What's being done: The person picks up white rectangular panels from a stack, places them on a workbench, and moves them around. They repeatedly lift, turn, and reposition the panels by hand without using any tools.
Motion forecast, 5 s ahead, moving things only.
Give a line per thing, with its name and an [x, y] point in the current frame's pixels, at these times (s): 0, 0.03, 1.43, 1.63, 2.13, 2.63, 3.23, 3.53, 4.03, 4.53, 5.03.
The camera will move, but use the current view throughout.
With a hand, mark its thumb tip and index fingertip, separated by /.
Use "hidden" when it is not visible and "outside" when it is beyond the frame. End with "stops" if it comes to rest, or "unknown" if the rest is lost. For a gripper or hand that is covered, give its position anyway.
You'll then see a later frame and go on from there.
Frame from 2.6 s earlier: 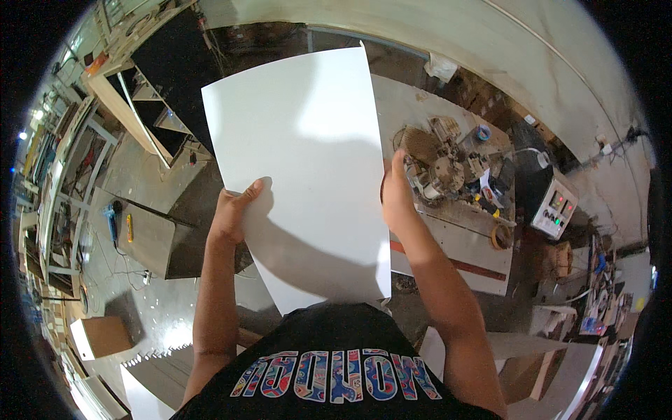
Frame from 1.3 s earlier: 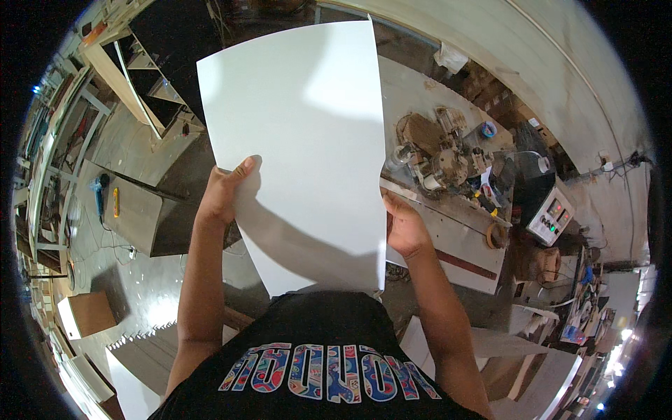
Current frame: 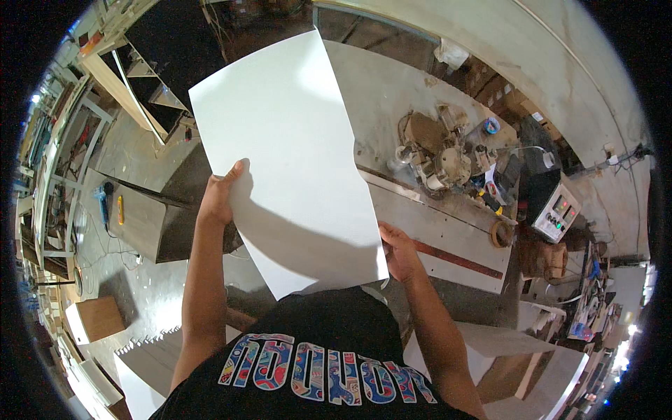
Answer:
white notched rectangular panel: [289, 168] [289, 167] [272, 154] [265, 155] [246, 175] [228, 186] [200, 172] [174, 205] [162, 312] [151, 340] [78, 337]
left hand: [240, 162]/[243, 163] [240, 162]/[242, 162] [229, 170]/[230, 167] [225, 172]/[227, 170] [202, 183]/[210, 188] [182, 195]/[190, 195] [168, 212]/[177, 217] [143, 239]/[156, 235] [170, 354]/[178, 344] [200, 375]/[208, 365] [113, 366]/[110, 338]
right hand: [379, 227]/[367, 221] [378, 225]/[365, 220] [344, 103]/[342, 109] [340, 100]/[337, 107] [340, 207]/[328, 207] [326, 228]/[321, 224] [288, 226]/[292, 207] [244, 184]/[244, 177] [199, 253]/[201, 248] [199, 300]/[198, 290] [126, 294]/[134, 296]

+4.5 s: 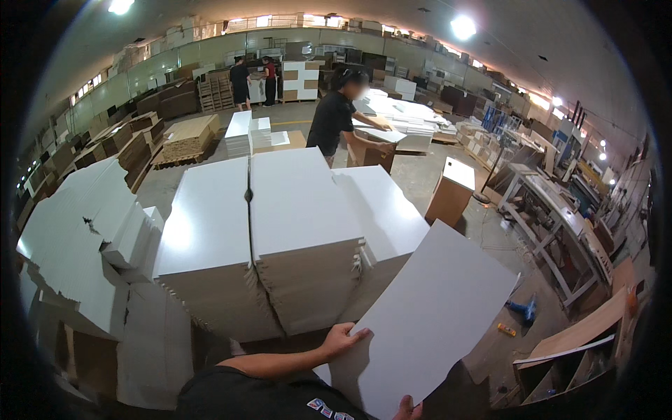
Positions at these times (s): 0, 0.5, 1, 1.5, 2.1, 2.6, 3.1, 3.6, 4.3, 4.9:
white notched rectangular panel: [425, 320] [485, 240] [472, 219] [448, 196] [413, 229] [386, 225] [377, 213] [379, 215] [374, 217] [374, 193]
left hand: [367, 330]/[364, 335] [445, 262]/[460, 281] [437, 216]/[450, 226] [435, 234]/[423, 225] [414, 251]/[405, 252] [394, 261]/[393, 261] [401, 268]/[389, 263] [400, 263]/[401, 263] [398, 261]/[393, 266] [303, 339]/[315, 334]
right hand: [409, 398]/[413, 394] [467, 333]/[458, 332] [465, 271]/[449, 277] [500, 260]/[497, 267] [478, 247]/[474, 253] [447, 243]/[443, 249] [428, 227]/[427, 224] [433, 258]/[428, 238] [432, 251]/[430, 232] [345, 284]/[338, 278]

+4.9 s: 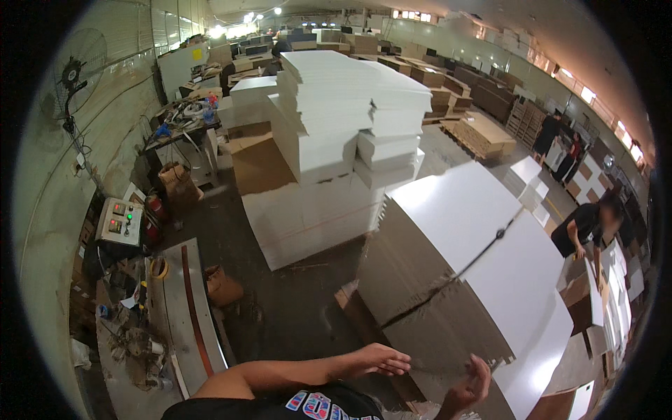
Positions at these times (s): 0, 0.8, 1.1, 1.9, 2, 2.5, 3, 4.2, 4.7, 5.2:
white notched rectangular panel: [320, 68] [320, 68] [324, 71] [310, 85] [310, 85] [245, 101] [180, 322] [225, 384] stops
left hand: [400, 353]/[407, 360] [271, 121]/[276, 120] [297, 73]/[297, 81] [288, 77]/[295, 82] [285, 76]/[293, 83] [251, 112]/[246, 118] [175, 381]/[180, 382] outside stops
right hand: [470, 368]/[474, 359] [368, 110]/[376, 99] [372, 73]/[385, 72] [339, 78]/[346, 78] [330, 79]/[336, 78] [300, 94]/[294, 93] [225, 229]/[226, 231] [216, 326]/[222, 318] [214, 328]/[225, 320] [221, 325]/[230, 320]

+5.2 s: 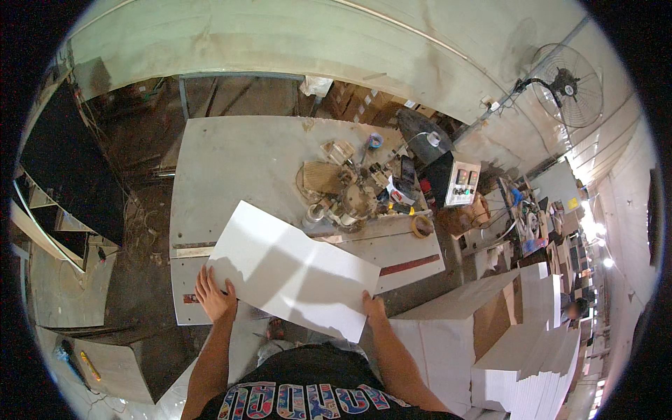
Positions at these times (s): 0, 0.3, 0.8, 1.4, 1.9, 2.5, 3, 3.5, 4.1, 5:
white notched rectangular panel: [291, 271] [291, 271] [291, 273] [286, 276] [284, 278] [291, 273] [292, 275] [294, 276] [333, 291] [378, 282]
left hand: [226, 282]/[209, 269] [226, 282]/[209, 268] [224, 282]/[208, 267] [214, 281]/[194, 271] [219, 281]/[195, 274] [222, 282]/[200, 275] [226, 281]/[204, 276] [226, 279]/[206, 269] [274, 296]/[250, 292] [327, 286]/[306, 284]
right hand: [362, 292]/[363, 298] [364, 290]/[365, 298] [359, 292]/[364, 296] [430, 205]/[444, 201] [441, 188]/[454, 182] [388, 246]/[399, 234] [365, 294]/[376, 278] [363, 298]/[379, 286] [391, 314]/[396, 306] [427, 302]/[434, 291]

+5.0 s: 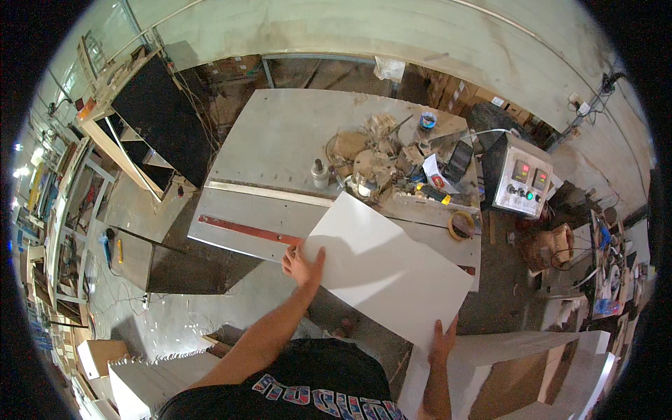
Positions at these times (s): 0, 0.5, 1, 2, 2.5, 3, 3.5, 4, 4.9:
white notched rectangular panel: [383, 271] [358, 254] [328, 244] [287, 218] [267, 206] [255, 204] [242, 194] [247, 187] [276, 219]
left hand: [322, 252]/[302, 241] [298, 244]/[278, 236] [270, 223]/[254, 218] [284, 233]/[274, 226] [252, 211]/[234, 200] [212, 196]/[195, 193] [199, 200]/[184, 204] [190, 189]/[192, 200] [189, 184]/[202, 183]
right hand: [439, 322]/[456, 313] [423, 305]/[442, 295] [391, 305]/[415, 297] [322, 301]/[342, 267] [294, 280]/[316, 251] [276, 270]/[297, 239] [269, 244]/[294, 216] [345, 201]/[336, 195] [426, 239]/[418, 232]

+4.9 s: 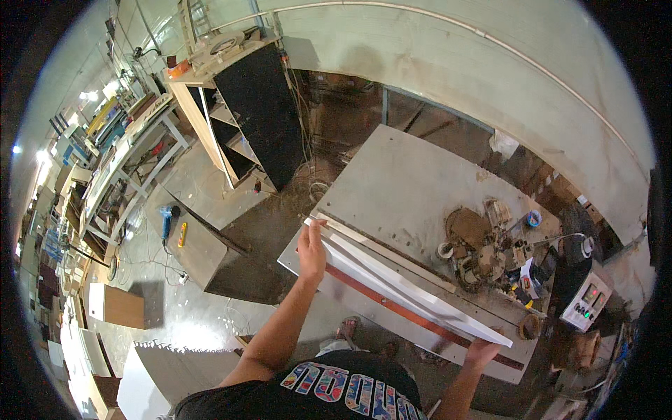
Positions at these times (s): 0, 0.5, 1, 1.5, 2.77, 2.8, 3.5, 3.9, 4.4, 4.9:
white notched rectangular panel: [394, 289] [395, 284] [390, 274] [379, 268] [402, 282] [403, 282] [409, 280] [408, 284] [405, 283] [394, 263]
left hand: [313, 222]/[324, 224] [308, 218]/[326, 227] [313, 216]/[331, 224] [324, 218]/[332, 220] [321, 216]/[331, 218] [321, 216]/[331, 217] [321, 214]/[333, 221] [314, 211]/[325, 214] [336, 246]/[332, 238] [315, 277]/[320, 277]
right hand: [503, 335]/[498, 327] [483, 314]/[479, 307] [427, 293]/[430, 292] [416, 285]/[421, 284] [447, 304]/[459, 289] [450, 306]/[463, 288] [497, 333]/[505, 327] [502, 344]/[513, 339] [464, 319]/[472, 312] [436, 273]/[436, 264]

